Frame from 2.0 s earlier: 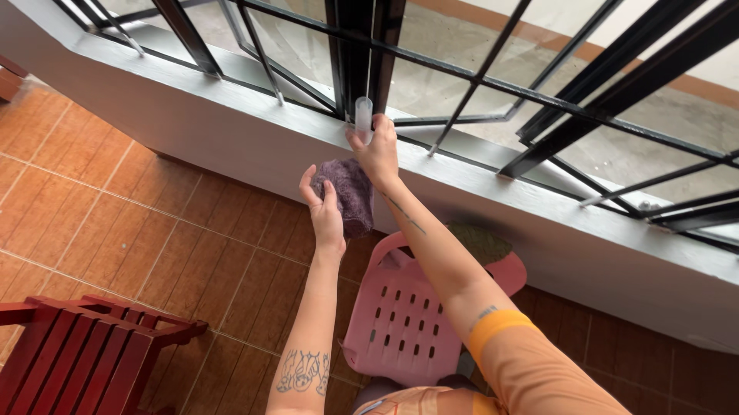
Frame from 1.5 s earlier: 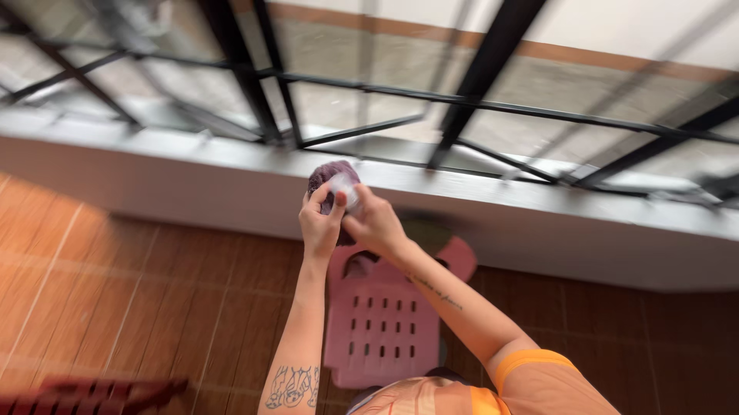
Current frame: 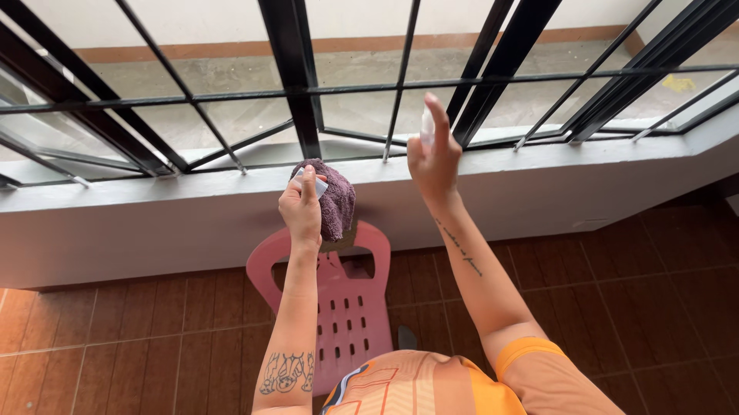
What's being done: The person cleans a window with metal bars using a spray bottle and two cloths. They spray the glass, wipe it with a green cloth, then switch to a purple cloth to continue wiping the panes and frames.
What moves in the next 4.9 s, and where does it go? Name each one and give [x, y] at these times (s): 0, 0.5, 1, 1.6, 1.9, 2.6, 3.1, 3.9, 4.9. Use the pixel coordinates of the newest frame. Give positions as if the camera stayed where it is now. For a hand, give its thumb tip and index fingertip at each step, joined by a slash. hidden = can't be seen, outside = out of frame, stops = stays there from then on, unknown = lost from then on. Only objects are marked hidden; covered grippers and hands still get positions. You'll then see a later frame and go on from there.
purple cloth: [333, 199] [321, 226] [291, 239] [288, 224] [308, 232] [311, 227] [241, 239] [390, 188] outside
small clear spray bottle: [428, 129] [350, 220] [311, 239] [304, 192] [303, 156] [252, 146] stops
clear bottle cap: [314, 184] [311, 209] [283, 227] [298, 172] [301, 146] [244, 130] stops
pink plastic chair: [335, 309] [335, 309] [335, 309] [335, 309] [335, 309] [321, 286] [277, 304] [204, 143] [204, 143]
green cloth: [341, 240] [341, 240] [341, 240] [341, 240] [341, 240] [341, 217] [280, 243] [221, 275] [221, 275]
left hand: [308, 170]/[323, 181] [306, 194]/[325, 198] [283, 209]/[299, 206] [283, 201]/[289, 200] [310, 220]/[299, 214] [308, 216]/[306, 213] [245, 235]/[237, 231] [347, 170]/[344, 163] outside/[286, 0]
right hand: [424, 134]/[433, 99] [355, 234]/[363, 175] [318, 259]/[302, 196] [298, 202]/[302, 164] [294, 168]/[302, 142] [366, 211]/[378, 201] [305, 237]/[314, 224] [416, 159]/[411, 152] outside

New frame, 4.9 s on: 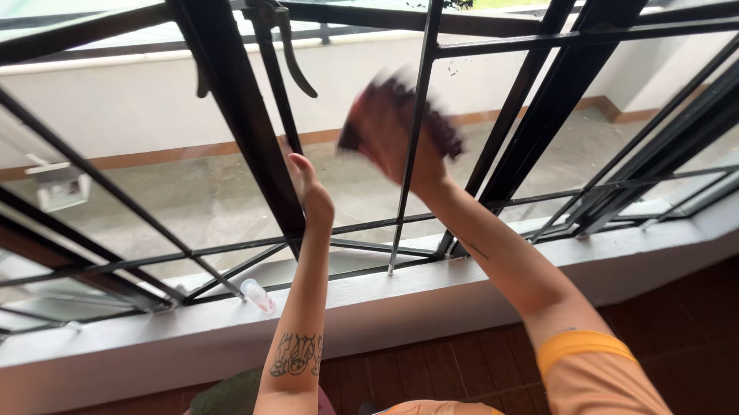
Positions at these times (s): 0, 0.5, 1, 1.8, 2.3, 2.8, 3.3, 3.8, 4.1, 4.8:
purple cloth: [398, 121] [383, 83] [409, 72] [445, 77] [478, 78] [344, 62] [347, 159] [400, 160] [437, 80] [452, 138]
left hand: [292, 156]/[283, 142] [288, 144]/[281, 131] [289, 141]/[281, 127] [278, 147]/[276, 125] [280, 148]/[278, 126] [283, 145]/[279, 125] [277, 153]/[275, 130] [270, 154]/[272, 127] [269, 147]/[269, 123] [275, 146]/[275, 122]
right hand: [367, 142]/[374, 97] [347, 114]/[351, 66] [368, 102]/[359, 56] [417, 105]/[416, 64] [441, 86]/[471, 44] [314, 94]/[315, 39] [337, 166]/[308, 160] [410, 166]/[360, 171] [397, 122]/[400, 77] [414, 141]/[459, 103]

